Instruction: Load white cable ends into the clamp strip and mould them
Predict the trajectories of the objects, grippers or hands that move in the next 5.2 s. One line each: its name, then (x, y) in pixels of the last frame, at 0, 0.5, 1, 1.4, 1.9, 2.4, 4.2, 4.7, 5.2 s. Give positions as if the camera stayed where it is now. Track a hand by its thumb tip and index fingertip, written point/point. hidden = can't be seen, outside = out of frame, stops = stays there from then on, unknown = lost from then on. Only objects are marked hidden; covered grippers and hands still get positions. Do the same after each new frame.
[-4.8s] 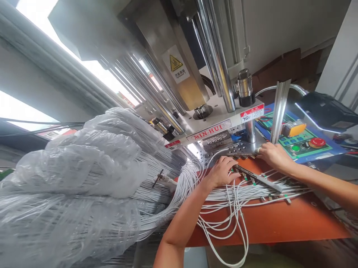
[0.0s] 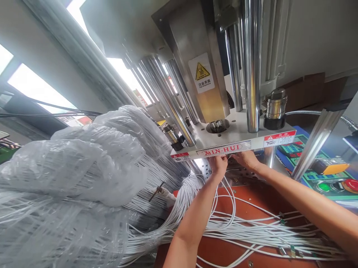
small bunch of white cables: (229, 195) (232, 195) (233, 195) (233, 196) (233, 197) (232, 196) (224, 184) (224, 185) (229, 192)
left hand: (225, 157)/(226, 158) (226, 156)/(227, 159) (226, 156)/(228, 158) (226, 157)/(228, 158) (225, 157)/(228, 158) (225, 157)/(228, 159) (213, 156)/(216, 155) (215, 157)/(218, 157) (224, 160)/(224, 154)

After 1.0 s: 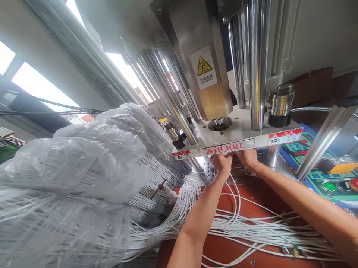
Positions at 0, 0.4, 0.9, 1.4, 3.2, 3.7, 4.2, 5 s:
small bunch of white cables: (235, 194) (235, 195) (235, 195) (234, 195) (225, 182) (226, 184) (231, 191) (233, 196)
left hand: (228, 154)/(230, 157) (228, 155)/(230, 156) (227, 155)/(230, 157) (227, 155)/(230, 158) (214, 155)/(217, 154) (217, 156)/(220, 155) (226, 159)/(226, 153) (234, 160)/(238, 155)

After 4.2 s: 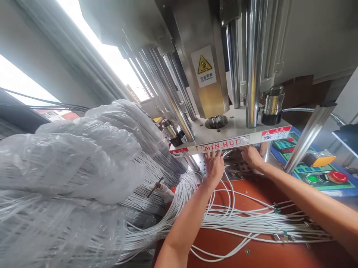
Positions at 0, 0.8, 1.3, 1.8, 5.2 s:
left hand: (221, 156)/(221, 150) (229, 157)/(233, 153) (222, 157)/(224, 152) (226, 158)/(228, 154) outside/(207, 260)
right hand: (241, 150)/(236, 147) (243, 155)/(233, 153) (235, 150)/(234, 146) (227, 147)/(231, 140) unknown

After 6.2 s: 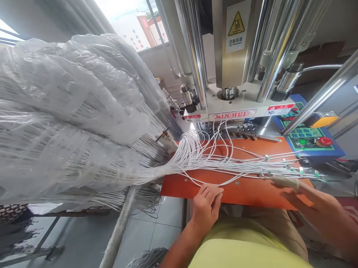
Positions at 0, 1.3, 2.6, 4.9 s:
dark metal clamp strip with prongs: (259, 136) (259, 136) (259, 136) (258, 158)
white cables with green connector ends: hidden hidden (222, 182) (236, 206)
left hand: (220, 197)/(223, 193) (229, 158)/(230, 161) (272, 191)/(269, 198) (260, 174)/(265, 173)
right hand: (288, 196)/(277, 180) (246, 157)/(248, 162) (263, 184)/(254, 182) (272, 174)/(260, 157)

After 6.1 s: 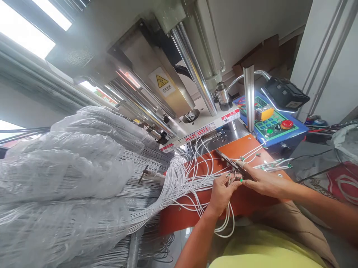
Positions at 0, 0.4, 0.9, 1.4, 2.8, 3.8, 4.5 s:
white cables with green connector ends: (226, 223) (227, 218) (224, 219) (227, 218) (227, 218) (227, 217) (225, 216)
left hand: (242, 181)/(243, 177) (228, 174)/(235, 185) (225, 170)/(229, 173) (227, 173)/(227, 171) (232, 176)/(237, 177) (233, 173)/(235, 171) (226, 171)/(229, 170)

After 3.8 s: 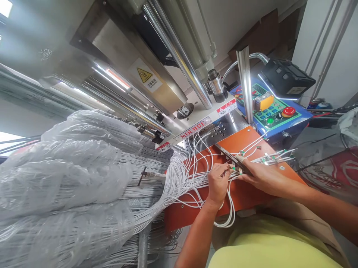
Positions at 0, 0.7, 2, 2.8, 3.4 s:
white cables with green connector ends: (228, 214) (226, 212) (224, 210) stops
left hand: (232, 169)/(235, 167) (225, 167)/(228, 165) (226, 163)/(228, 162) (214, 174)/(217, 171) (219, 162)/(224, 160)

